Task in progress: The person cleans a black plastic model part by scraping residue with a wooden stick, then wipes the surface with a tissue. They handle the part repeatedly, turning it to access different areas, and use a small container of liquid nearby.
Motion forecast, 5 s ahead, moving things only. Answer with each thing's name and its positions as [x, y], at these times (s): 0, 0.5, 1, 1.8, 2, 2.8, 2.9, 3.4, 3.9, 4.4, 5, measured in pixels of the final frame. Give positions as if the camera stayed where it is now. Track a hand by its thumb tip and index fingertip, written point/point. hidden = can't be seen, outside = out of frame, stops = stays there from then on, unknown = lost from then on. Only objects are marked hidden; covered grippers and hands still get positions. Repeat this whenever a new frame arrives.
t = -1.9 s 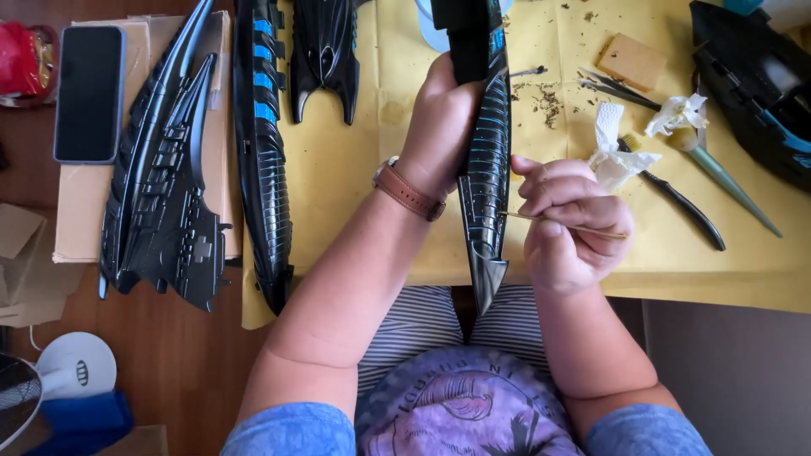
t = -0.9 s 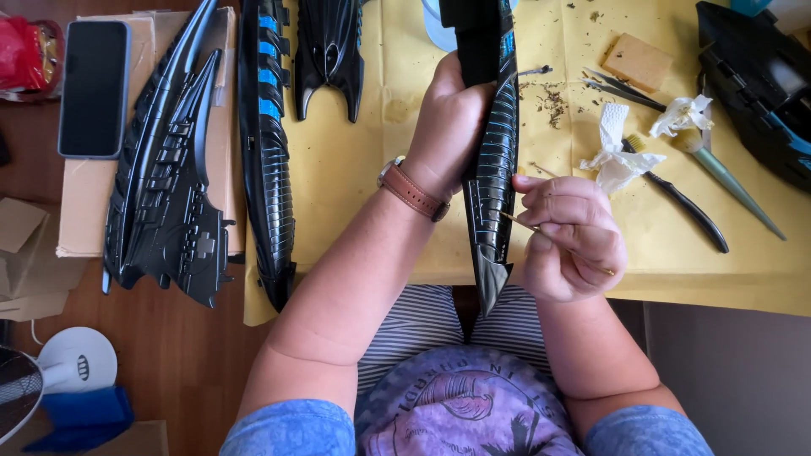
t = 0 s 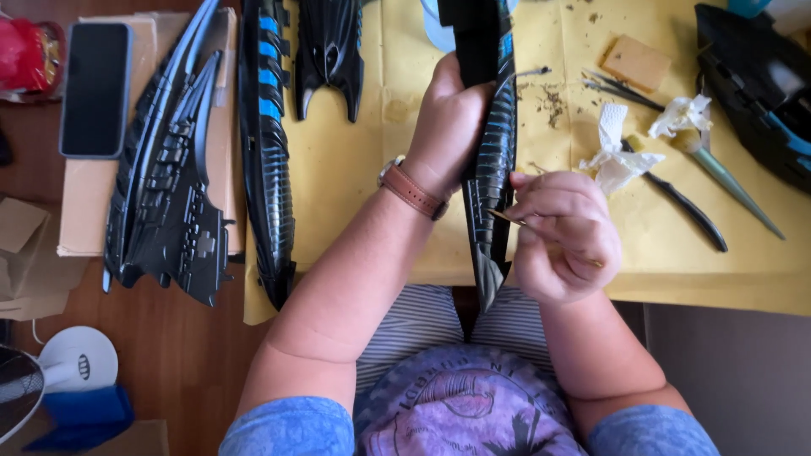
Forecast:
thin wooden scraping stick: [547, 237] [543, 234] [563, 237] [558, 244] [553, 246] [575, 243] [565, 249] [552, 260] [548, 260] stops
right hand: [533, 221]/[539, 231] [531, 217]/[536, 227] [554, 234]/[554, 229] [547, 237]/[545, 233] [537, 237]/[539, 238] [565, 244]/[567, 236] [561, 248]/[558, 241] [541, 250]/[544, 253] [534, 250]/[536, 250] stops

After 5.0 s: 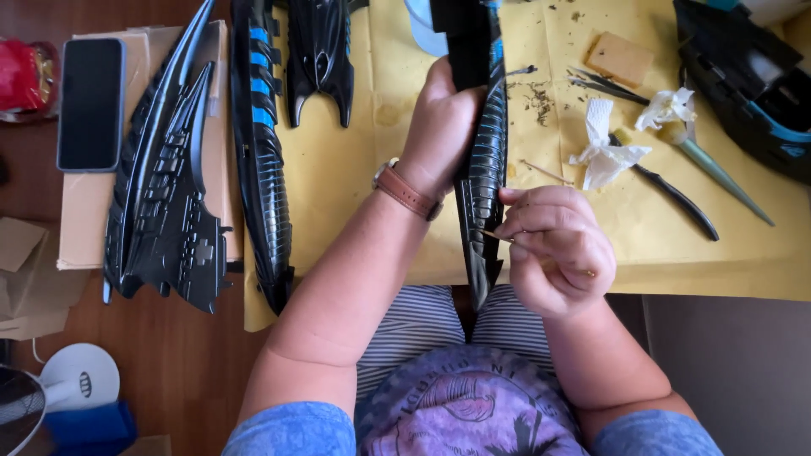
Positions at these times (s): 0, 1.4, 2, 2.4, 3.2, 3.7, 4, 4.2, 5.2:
long black ribbed model part with blue stripes: [484, 152] [481, 150] [481, 151] [482, 147] [481, 149] [479, 142] [453, 115] [440, 107] [439, 107]
thin wooden scraping stick: [536, 251] [528, 274] [516, 269] [525, 263] [540, 280] [535, 279] [590, 181] [578, 186] [575, 182]
left hand: [486, 91]/[485, 66] [478, 87]/[476, 59] [478, 90]/[475, 65] [479, 85]/[474, 58] [480, 83]/[476, 60] [485, 86]/[486, 65] [475, 66]/[475, 60] [455, 34]/[466, 66] [456, 61]/[475, 51]
right hand: [524, 237]/[524, 246] [515, 260]/[526, 271] [506, 263]/[516, 268] [521, 258]/[529, 266] [527, 260]/[537, 271] [524, 274]/[529, 268] [590, 175]/[590, 180] [572, 177]/[569, 183] [561, 179]/[560, 180]

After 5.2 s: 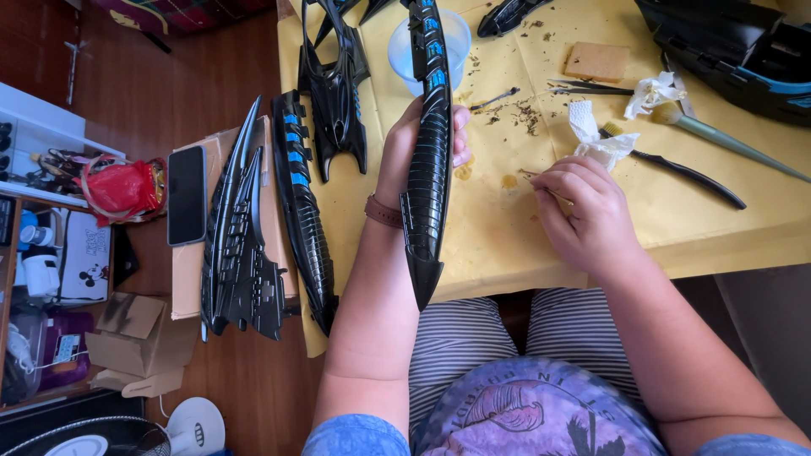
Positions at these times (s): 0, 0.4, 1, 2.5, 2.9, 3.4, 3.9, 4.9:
long black ribbed model part with blue stripes: [431, 146] [434, 147] [436, 157] [466, 212] [480, 176] [456, 197] [467, 209] [472, 225]
thin wooden scraping stick: [555, 184] [562, 194] [606, 160] [513, 99] [532, 117] [560, 145] [594, 178] hidden
left hand: [437, 107]/[449, 97] [439, 106]/[447, 97] [447, 116]/[452, 105] [458, 191]/[478, 169] [341, 291]/[376, 235] [406, 295]/[390, 227] [449, 304]/[423, 241] [458, 307]/[428, 245]
right hand: [543, 184]/[541, 185] [556, 183]/[550, 190] [607, 164]/[607, 162] [516, 102]/[516, 98] [541, 63]/[558, 89] [527, 77]/[526, 81] [601, 181]/[592, 177] [524, 337]/[542, 333]

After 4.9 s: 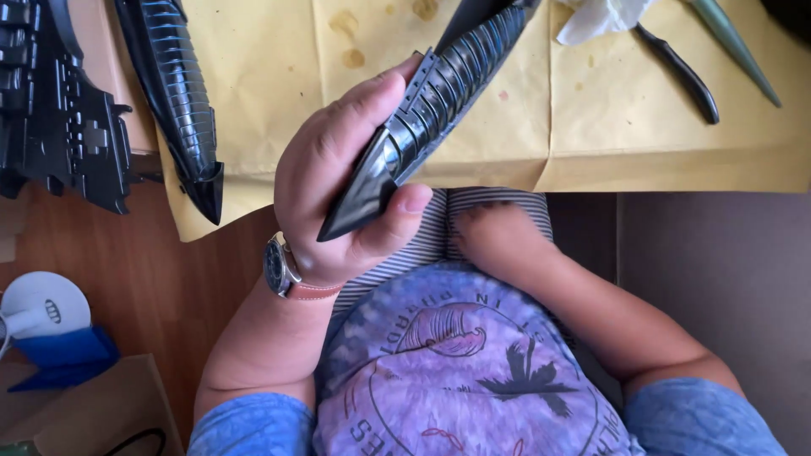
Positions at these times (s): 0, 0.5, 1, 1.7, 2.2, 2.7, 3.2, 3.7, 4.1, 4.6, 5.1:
long black ribbed model part with blue stripes: [471, 57] [452, 67] [344, 94] [298, 86] [294, 81] [296, 83] [299, 83] [304, 82] [303, 91] [294, 87] [291, 90]
thin wooden scraping stick: hidden hidden outside [484, 20] [468, 42] [451, 46] [460, 46] [461, 58] [448, 50] [446, 46] [435, 92]
left hand: [421, 192]/[385, 85] [384, 199]/[351, 97] [291, 260]/[246, 161] [301, 232]/[244, 125] [305, 222]/[244, 118] [309, 225]/[249, 118] [312, 220]/[250, 117] [318, 223]/[251, 124] [318, 224]/[257, 124] [305, 220]/[244, 115] [294, 219]/[247, 119]
right hand: [453, 235]/[471, 233] [526, 216]/[524, 216] outside [464, 21]/[469, 17] [451, 36]/[460, 39] [437, 59]/[439, 69] [438, 42]/[439, 51] [449, 63]/[454, 60] [431, 37]/[433, 48] [430, 51]/[428, 58] [411, 102]/[416, 97]

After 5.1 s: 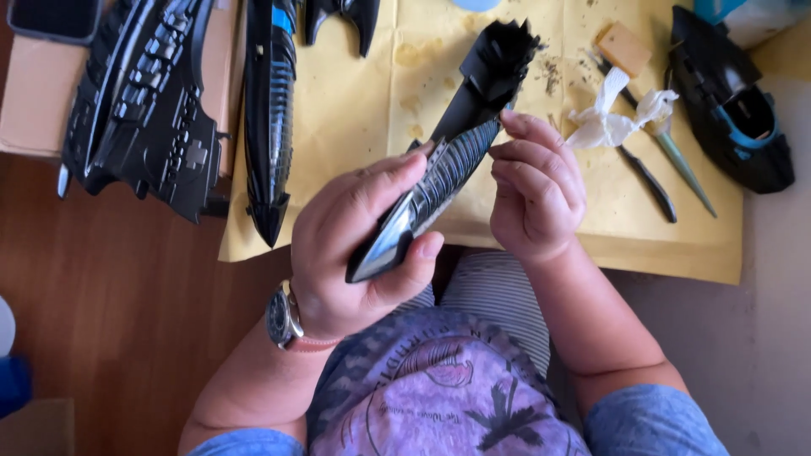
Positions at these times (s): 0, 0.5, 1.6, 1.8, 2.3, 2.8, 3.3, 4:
thin wooden scraping stick: [520, 167] [524, 162] [529, 148] [510, 172] [516, 162] [545, 126] [538, 132] [520, 154]
left hand: [434, 236]/[415, 162] [433, 235]/[411, 158] [445, 240]/[419, 169] [438, 234]/[413, 164] [436, 232]/[412, 164] [432, 224]/[411, 155] [439, 225]/[421, 155] [442, 218]/[420, 150]
right hand: [503, 171]/[500, 168] [512, 162]/[507, 161] [524, 143]/[516, 153] [507, 171]/[501, 170] [513, 163]/[509, 167] [527, 108]/[520, 114] [529, 118]/[525, 129] [518, 165]/[511, 167]

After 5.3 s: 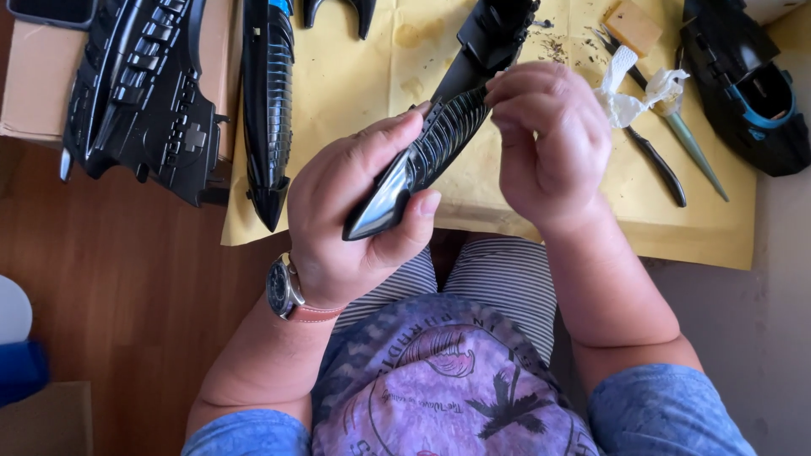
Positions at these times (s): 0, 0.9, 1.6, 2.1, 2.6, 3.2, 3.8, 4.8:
thin wooden scraping stick: [526, 125] [539, 115] [526, 134] [539, 135] [521, 123] [519, 122] [525, 125] [499, 151]
left hand: [431, 191]/[412, 122] [437, 196]/[421, 127] [433, 189]/[413, 118] [435, 193]/[416, 122] [437, 192]/[421, 123] [435, 191]/[419, 122] [436, 191]/[420, 120] [421, 179]/[407, 105]
right hand: [515, 101]/[501, 119] [527, 104]/[528, 113] [510, 118]/[504, 132] [526, 116]/[526, 132] [514, 102]/[505, 125] [501, 101]/[500, 116] [506, 111]/[505, 119] [483, 148]/[481, 146]

